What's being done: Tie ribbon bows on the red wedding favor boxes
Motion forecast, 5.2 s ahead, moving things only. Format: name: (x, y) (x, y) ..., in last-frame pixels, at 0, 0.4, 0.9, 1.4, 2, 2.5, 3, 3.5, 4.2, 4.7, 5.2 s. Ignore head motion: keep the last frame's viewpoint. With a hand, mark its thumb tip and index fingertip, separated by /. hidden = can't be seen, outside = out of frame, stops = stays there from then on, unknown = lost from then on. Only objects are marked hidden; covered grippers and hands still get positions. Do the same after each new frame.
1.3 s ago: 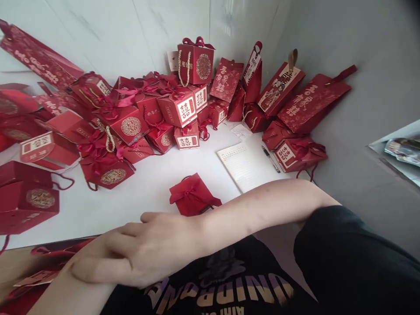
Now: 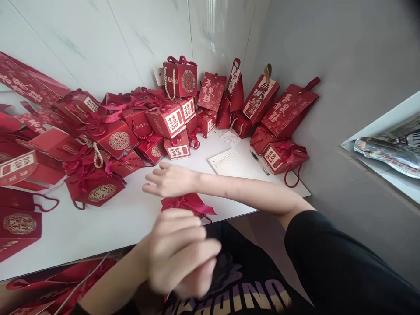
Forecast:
left hand: (218, 244)/(227, 242) (241, 226)/(238, 196) (248, 216)/(244, 184) (260, 259)/(271, 226) (156, 207)/(159, 217) (181, 205)/(184, 203) (184, 205)/(184, 207) (186, 207)/(185, 209) (187, 206)/(186, 208) (188, 206)/(186, 209) (187, 201)/(185, 198)
right hand: (150, 185)/(148, 189) (169, 150)/(166, 153) (191, 150)/(191, 151) (198, 156)/(197, 158) (209, 178)/(212, 187) (185, 239)/(200, 247) (186, 238)/(200, 253) (185, 246)/(198, 260) (205, 212)/(219, 223) (213, 213)/(221, 226) (191, 195)/(205, 200)

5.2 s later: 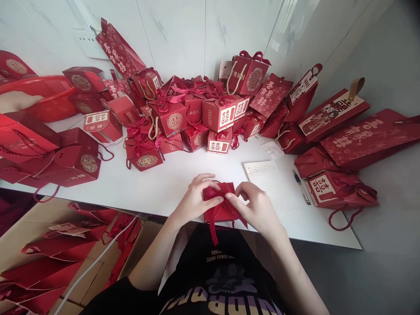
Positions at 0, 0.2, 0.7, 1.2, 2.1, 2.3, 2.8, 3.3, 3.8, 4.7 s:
red favor box with ribbon bow: (220, 203) (220, 202) (220, 203) (221, 203) (223, 205) (225, 205) (226, 207) (229, 210) (236, 202) (237, 202)
left hand: (220, 195)/(218, 191) (211, 187)/(208, 185) (210, 190)/(205, 199) (208, 192)/(205, 202) (215, 194)/(210, 204) (215, 193)/(210, 204) (219, 208)/(212, 202) (223, 230)/(212, 218) (216, 215)/(207, 223) (228, 182)/(219, 194)
right hand: (229, 192)/(240, 201) (224, 189)/(236, 202) (229, 187)/(236, 200) (235, 190)/(239, 204) (224, 207)/(227, 185) (222, 213)/(228, 185) (221, 224)/(231, 181) (239, 232)/(240, 186) (242, 219)/(248, 182) (256, 188)/(258, 205)

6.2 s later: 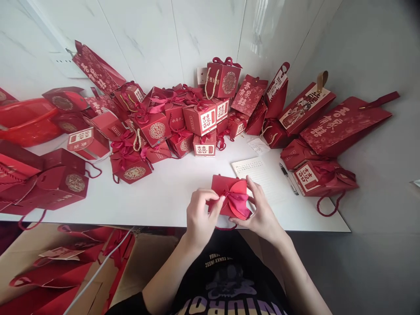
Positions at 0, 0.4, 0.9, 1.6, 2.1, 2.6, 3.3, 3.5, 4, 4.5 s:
red favor box with ribbon bow: (230, 198) (240, 198) (245, 206) (197, 219) (187, 208) (155, 228) (149, 243) (178, 227) (144, 247) (123, 261)
left hand: (221, 197)/(219, 201) (253, 232)/(258, 240) (226, 217)/(229, 222) (150, 235)/(156, 231) (170, 206)/(165, 200) (155, 262)/(162, 267) (99, 274)/(87, 281) outside outside unknown
right hand: (229, 218)/(246, 175) (238, 226)/(277, 179) (242, 232)/(275, 178) (218, 208)/(203, 192) (194, 228)/(199, 187) (172, 249)/(176, 200) (170, 261)/(178, 202) (193, 206)/(179, 210) (149, 231)/(136, 248) (134, 234)/(117, 254)

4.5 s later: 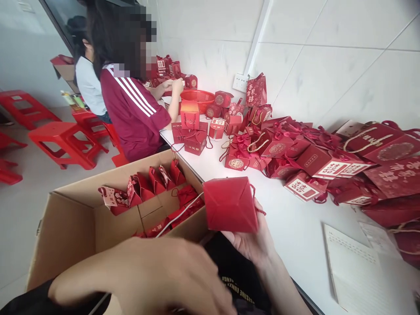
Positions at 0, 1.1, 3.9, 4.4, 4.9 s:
red favor box with ribbon bow: (230, 205) (212, 213) hidden hidden hidden
clear pen with black grip: hidden hidden (416, 293) (388, 243) (394, 270)
left hand: (213, 304)/outside (205, 235)/(206, 188) unknown
right hand: (248, 197)/(227, 198) (212, 238)/(233, 195) (414, 284)/(416, 284) (381, 237)/(377, 244) (364, 234)/(369, 243)

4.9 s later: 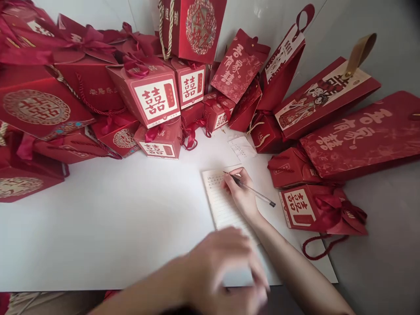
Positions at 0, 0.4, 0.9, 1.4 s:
left hand: (256, 304)/(251, 295) (245, 249)/(236, 250) (246, 245)/(239, 248) (246, 246)/(240, 248)
right hand: (225, 172)/(232, 176) (216, 174)/(227, 178) (218, 178)/(229, 187) (219, 179)/(230, 187)

